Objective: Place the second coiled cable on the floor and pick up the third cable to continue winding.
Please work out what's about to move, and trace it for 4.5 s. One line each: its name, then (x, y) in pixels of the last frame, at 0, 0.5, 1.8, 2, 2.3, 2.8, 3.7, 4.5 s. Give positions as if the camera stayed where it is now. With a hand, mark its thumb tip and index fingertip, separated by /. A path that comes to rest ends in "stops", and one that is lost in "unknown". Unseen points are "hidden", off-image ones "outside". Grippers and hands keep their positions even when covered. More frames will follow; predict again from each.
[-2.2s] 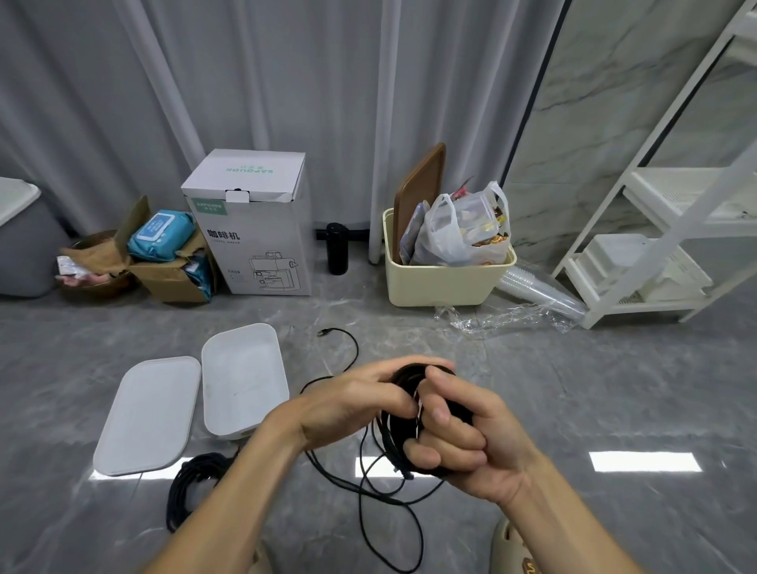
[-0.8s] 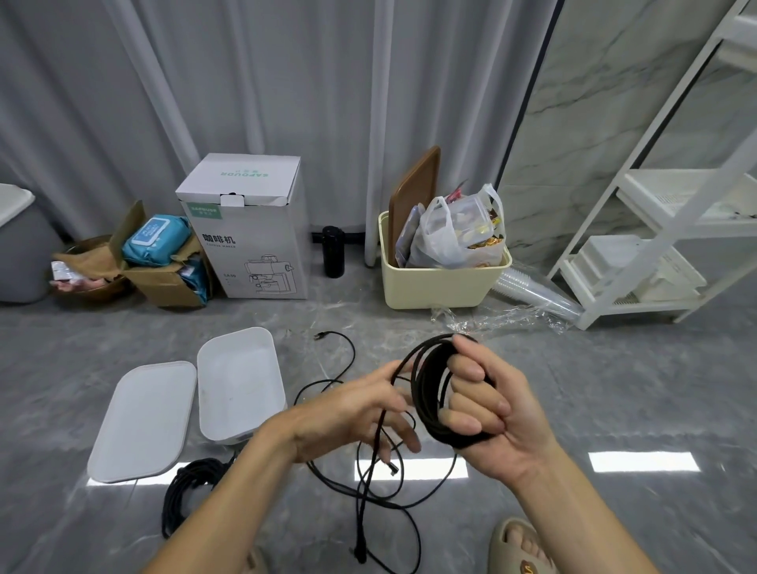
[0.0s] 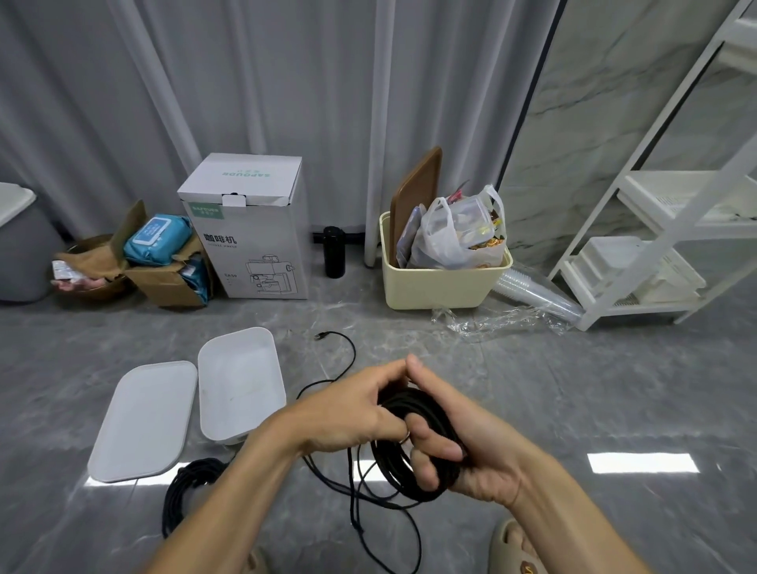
coiled black USB cable: (414, 443) (401, 402) (412, 401) (418, 395) (419, 395) (422, 388) (422, 390) (439, 371)
left hand: (407, 429)/(436, 397) (395, 382)/(412, 366) (400, 354)/(425, 376) (416, 401)/(430, 378) (410, 382)/(411, 359) (418, 371)/(404, 363) (392, 352)/(396, 372) (391, 352)/(414, 374)
right hand: (406, 357)/(420, 435) (388, 404)/(389, 393) (397, 398)/(398, 373) (407, 394)/(404, 373) (411, 392)/(418, 386) (413, 384)/(447, 391) (411, 366)/(425, 378) (455, 333)/(462, 351)

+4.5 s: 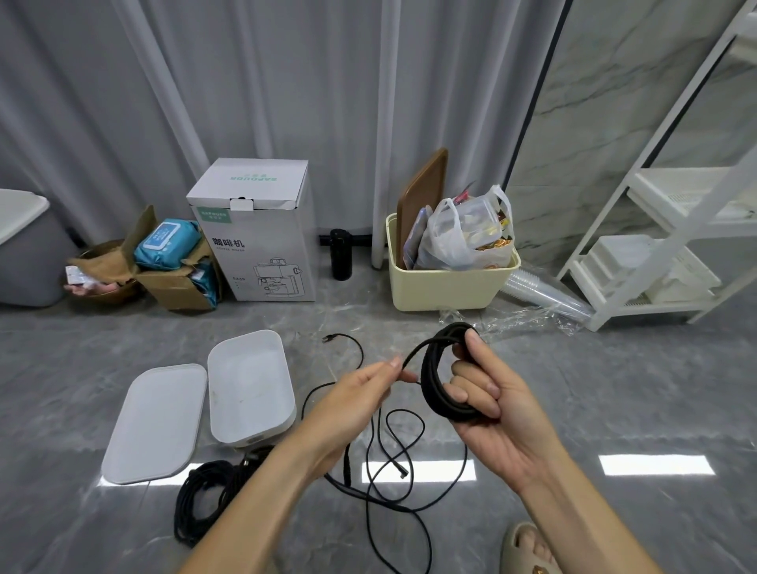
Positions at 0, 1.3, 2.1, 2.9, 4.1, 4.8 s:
coiled black USB cable: (450, 374) (425, 403) (419, 432) (424, 392) (428, 394) (442, 387)
left hand: (400, 355)/(424, 377) (417, 356)/(439, 344) (397, 366)/(401, 370) (397, 352)/(430, 382) (435, 397)/(418, 342) (413, 367)/(436, 376)
right hand: (466, 336)/(472, 354) (422, 358)/(416, 388) (406, 369)/(406, 387) (427, 346)/(435, 368) (423, 352)/(419, 362) (438, 346)/(437, 355)

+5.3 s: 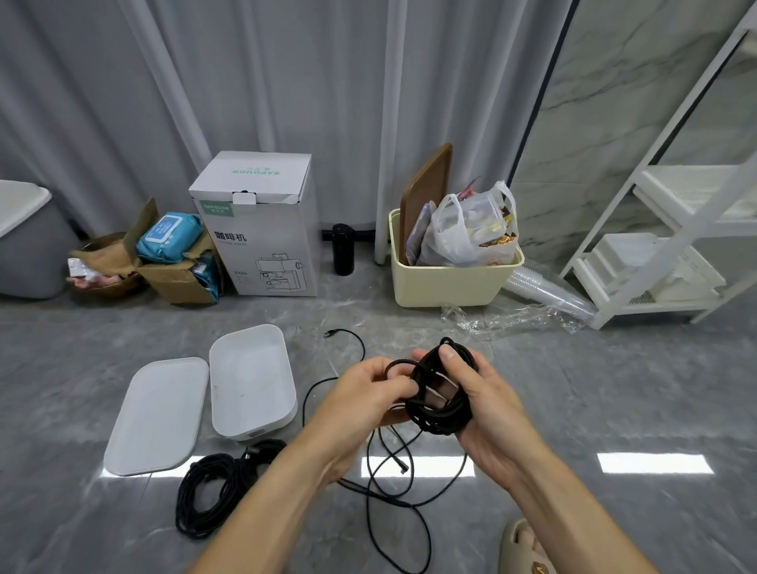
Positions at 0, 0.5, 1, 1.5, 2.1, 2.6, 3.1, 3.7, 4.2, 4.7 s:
coiled black USB cable: (440, 389) (447, 383) (452, 373) (413, 373) (417, 421) (412, 415) (415, 400) (399, 378) (396, 402) (398, 393)
left hand: (413, 385)/(414, 386) (365, 386)/(391, 390) (468, 403)/(443, 369) (407, 385)/(408, 359) (427, 401)/(416, 406) (417, 373)/(413, 394) (387, 334)/(402, 334) (398, 369)/(410, 369) (395, 400)/(406, 373) (386, 386)/(399, 375)
right hand: (439, 348)/(429, 347) (443, 344)/(443, 333) (458, 336)/(449, 323) (431, 383)/(430, 351) (411, 408)/(411, 411) (419, 365)/(384, 387) (407, 378)/(386, 371) (401, 366)/(434, 297) (411, 394)/(385, 351) (412, 382)/(392, 359)

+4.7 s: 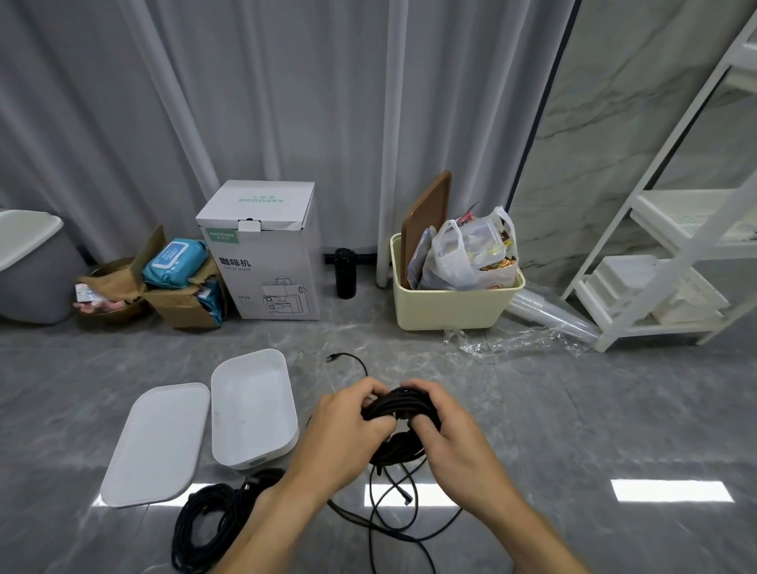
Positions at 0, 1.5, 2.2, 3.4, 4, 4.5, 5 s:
coiled black USB cable: (400, 424) (420, 400) (418, 400) (423, 419) (423, 405) (435, 400) (435, 405)
left hand: (388, 417)/(400, 405) (418, 401)/(424, 411) (411, 402)/(428, 387) (423, 415)/(417, 415) (396, 376)/(401, 384) (398, 365)/(409, 378) (431, 394)/(434, 347)
right hand: (414, 412)/(394, 389) (431, 401)/(423, 356) (430, 402)/(420, 357) (425, 426)/(420, 391) (421, 383)/(413, 372) (428, 394)/(413, 368) (413, 374)/(410, 360)

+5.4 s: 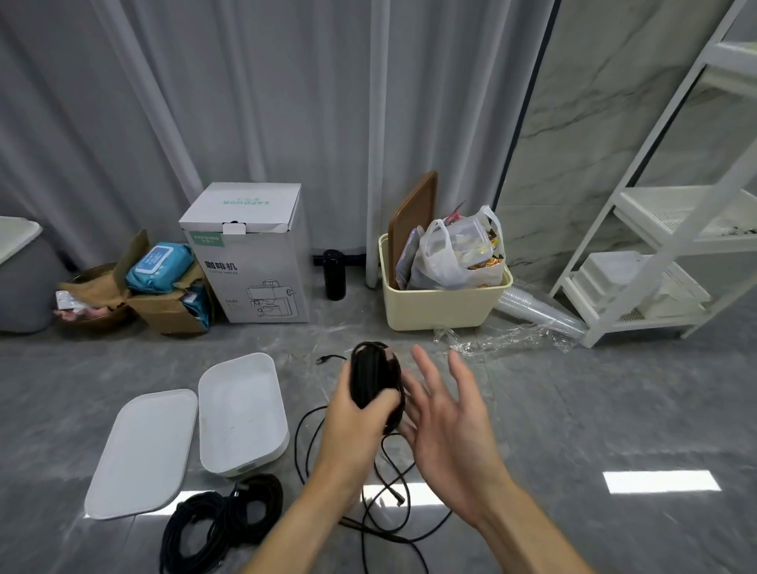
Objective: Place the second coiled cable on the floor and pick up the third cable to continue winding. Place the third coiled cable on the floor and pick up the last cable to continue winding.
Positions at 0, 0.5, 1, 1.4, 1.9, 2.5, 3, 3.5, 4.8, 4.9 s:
coiled black USB cable: (375, 383) (370, 399) (363, 392) (366, 388) (341, 383) (129, 395) (5, 473) (45, 519) (115, 568) (118, 571)
left hand: (394, 395)/(391, 355) (359, 352)/(406, 362) (344, 355)/(378, 367) (365, 357)/(346, 342) (364, 370)/(312, 326) (90, 350)/(130, 306) outside/(13, 405) (30, 498)/(24, 476) (139, 520)/(123, 507) (153, 479)/(145, 466)
right hand: (443, 352)/(403, 339) (359, 414)/(354, 362) (373, 395)/(362, 393) (368, 392)/(367, 379) (326, 417)/(328, 388) (96, 428)/(84, 361) outside outside (177, 498)/(153, 468) (191, 479)/(168, 449)

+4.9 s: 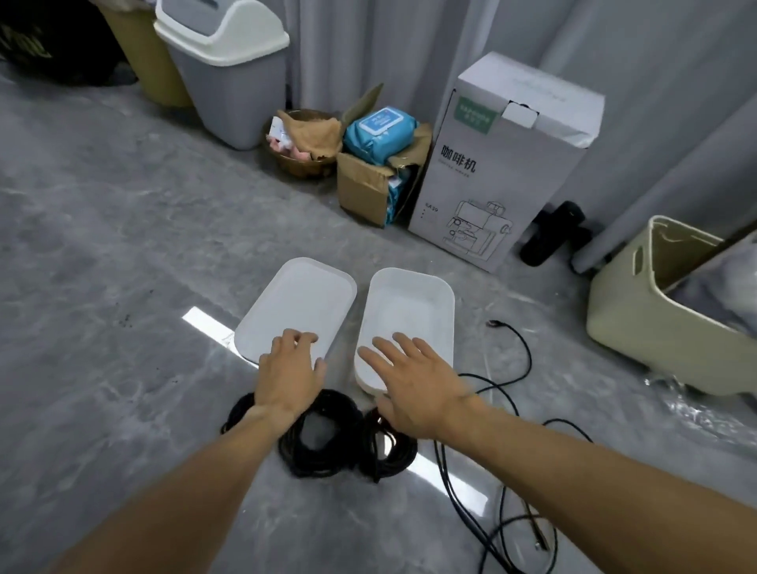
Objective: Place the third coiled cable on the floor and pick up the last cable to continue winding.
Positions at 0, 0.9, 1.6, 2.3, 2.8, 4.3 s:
long thin black cable: (503, 502) (503, 502) (517, 483) (531, 479) (744, 467) hidden
left hand: (319, 355)/(312, 335) (537, 384)/(537, 372) (508, 391)/(499, 389) (554, 433)/(554, 432) outside unknown
right hand: (373, 388)/(358, 338) (601, 413)/(597, 363) (587, 428)/(582, 387) (609, 444)/(591, 392) outside unknown

